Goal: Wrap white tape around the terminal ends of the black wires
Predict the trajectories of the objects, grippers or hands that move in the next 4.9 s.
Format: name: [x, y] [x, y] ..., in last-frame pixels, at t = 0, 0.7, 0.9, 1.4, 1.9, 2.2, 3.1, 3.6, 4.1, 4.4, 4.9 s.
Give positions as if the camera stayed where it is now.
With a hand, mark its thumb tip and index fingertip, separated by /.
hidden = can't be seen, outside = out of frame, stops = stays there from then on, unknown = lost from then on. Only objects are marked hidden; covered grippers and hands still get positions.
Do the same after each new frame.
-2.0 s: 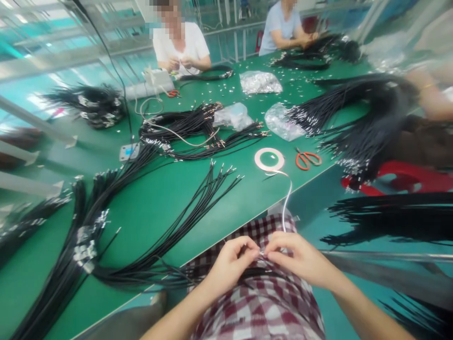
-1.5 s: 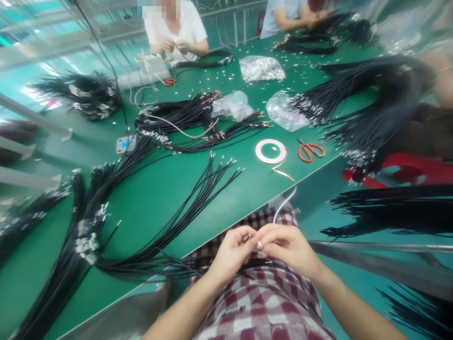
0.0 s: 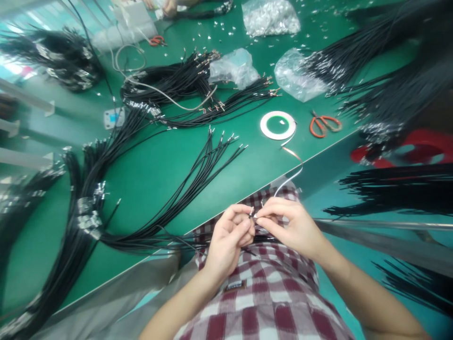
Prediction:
white tape strip: [282, 187] [272, 188] [272, 187] [273, 189] [276, 188] [276, 188] [270, 190] [280, 188] [295, 191] [290, 188] [284, 188]
left hand: [253, 218]/[251, 210] [251, 217]/[251, 212] [251, 215]/[249, 210] [250, 215]/[251, 212] [251, 218]/[252, 211] [251, 218]/[251, 210] [250, 223]/[255, 211] [248, 217]/[246, 212] [245, 214]/[241, 210] stops
right hand: [258, 217]/[255, 222] [254, 212]/[254, 221] [260, 211]/[259, 219] [257, 215]/[257, 222] [255, 212]/[253, 219] [255, 213]/[254, 220] [255, 212]/[257, 219] [251, 211]/[249, 219] [249, 213]/[250, 223] [251, 209]/[251, 217] [248, 211]/[251, 217]

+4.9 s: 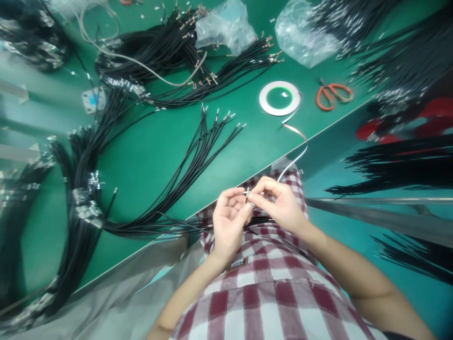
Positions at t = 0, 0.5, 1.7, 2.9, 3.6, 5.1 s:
white tape strip: [287, 168] [286, 163] [282, 164] [289, 149] [310, 138] [312, 140]
single black wire: [246, 195] [244, 198] [243, 201] [267, 206] hidden hidden
bundle of black wires: [102, 129] [102, 129] [102, 129] [102, 129] [102, 129] [1, 140]
left hand: [251, 202]/[242, 192] [247, 201]/[246, 202] [243, 203]/[245, 207] [272, 204]/[272, 210] [185, 191]/[180, 183] [35, 144]/[42, 151]
right hand: [248, 194]/[251, 200] [249, 195]/[248, 200] [247, 199]/[246, 202] [278, 155]/[279, 159] [265, 137]/[264, 140] [264, 140]/[263, 141]

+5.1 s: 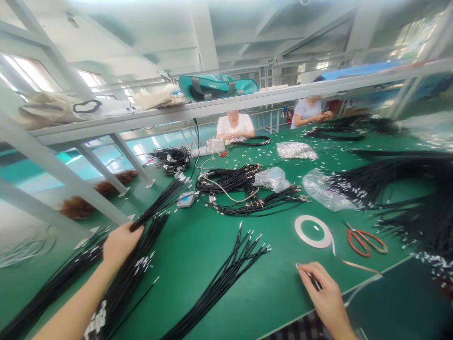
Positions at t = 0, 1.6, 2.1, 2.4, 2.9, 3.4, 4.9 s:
white tape strip: [354, 293] [353, 296] [350, 304] [354, 307] [360, 294] [361, 321] outside
single black wire: hidden hidden hidden hidden [268, 298] outside outside
bundle of black wires: [138, 223] [178, 230] stops
right hand: [301, 273]/[299, 272] [301, 267]/[297, 269] [301, 270]/[297, 270] [300, 269]/[296, 269] [303, 269]/[299, 271] [313, 319]/[309, 322] outside

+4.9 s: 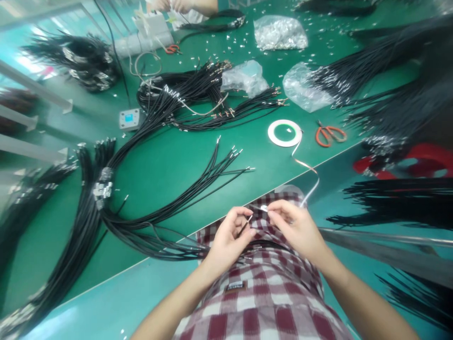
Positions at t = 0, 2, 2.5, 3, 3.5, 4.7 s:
orange-handled scissors: [328, 134] [323, 150] [272, 250] [261, 243] [265, 241] [267, 243]
white tape strip: [308, 195] [297, 168] stops
single black wire: [244, 225] [239, 215] [238, 217] [236, 220] [238, 221] [240, 223]
left hand: [257, 226]/[253, 213] [241, 219]/[243, 218] [238, 221]/[240, 221] [235, 225]/[238, 225] [237, 226]/[239, 226] [242, 228]/[239, 228]
right hand: [268, 212]/[265, 214] [323, 154]/[318, 150] [291, 255]/[270, 270] [268, 238]/[259, 265] [265, 232]/[266, 264] [263, 235]/[266, 267]

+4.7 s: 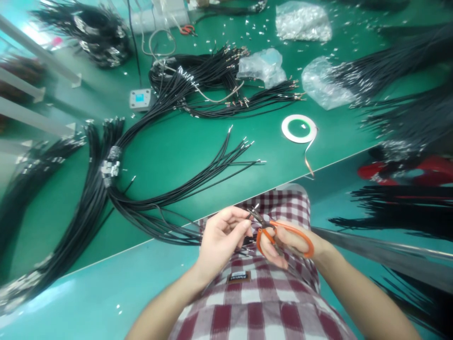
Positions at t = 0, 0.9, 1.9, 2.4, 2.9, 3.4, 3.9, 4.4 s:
orange-handled scissors: [279, 235] [276, 236] [342, 136] [349, 140] stops
white tape strip: [309, 165] [309, 165] [309, 165] [306, 171] [297, 196] [281, 208] [263, 210] [266, 227]
single black wire: [251, 213] [249, 212] [243, 209] [250, 211] [248, 214] [246, 217] [241, 227] [246, 230]
left hand: [254, 218]/[249, 219] [249, 216]/[249, 218] [249, 214]/[247, 202] [254, 216]/[253, 215] unknown
right hand: [276, 227]/[275, 259] [276, 231]/[275, 259] [342, 138]/[346, 138] [280, 209]/[279, 202] [273, 211]/[278, 212] [304, 195]/[300, 207] [304, 219]/[293, 194] [277, 223]/[269, 228]

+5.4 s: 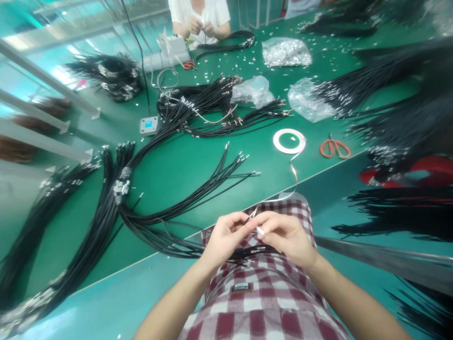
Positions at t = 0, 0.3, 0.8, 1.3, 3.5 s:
white tape strip: [260, 230] [253, 216] [266, 207] [265, 207] [271, 205]
single black wire: [248, 219] [236, 215] [244, 217] [245, 217] hidden
left hand: [260, 225]/[256, 229] [248, 219]/[247, 202] [252, 218]/[252, 219] [249, 219]/[251, 221] unknown
right hand: [260, 235]/[258, 241] [255, 223]/[251, 225] [256, 221]/[248, 225] [254, 218]/[250, 225] [246, 220]/[243, 223]

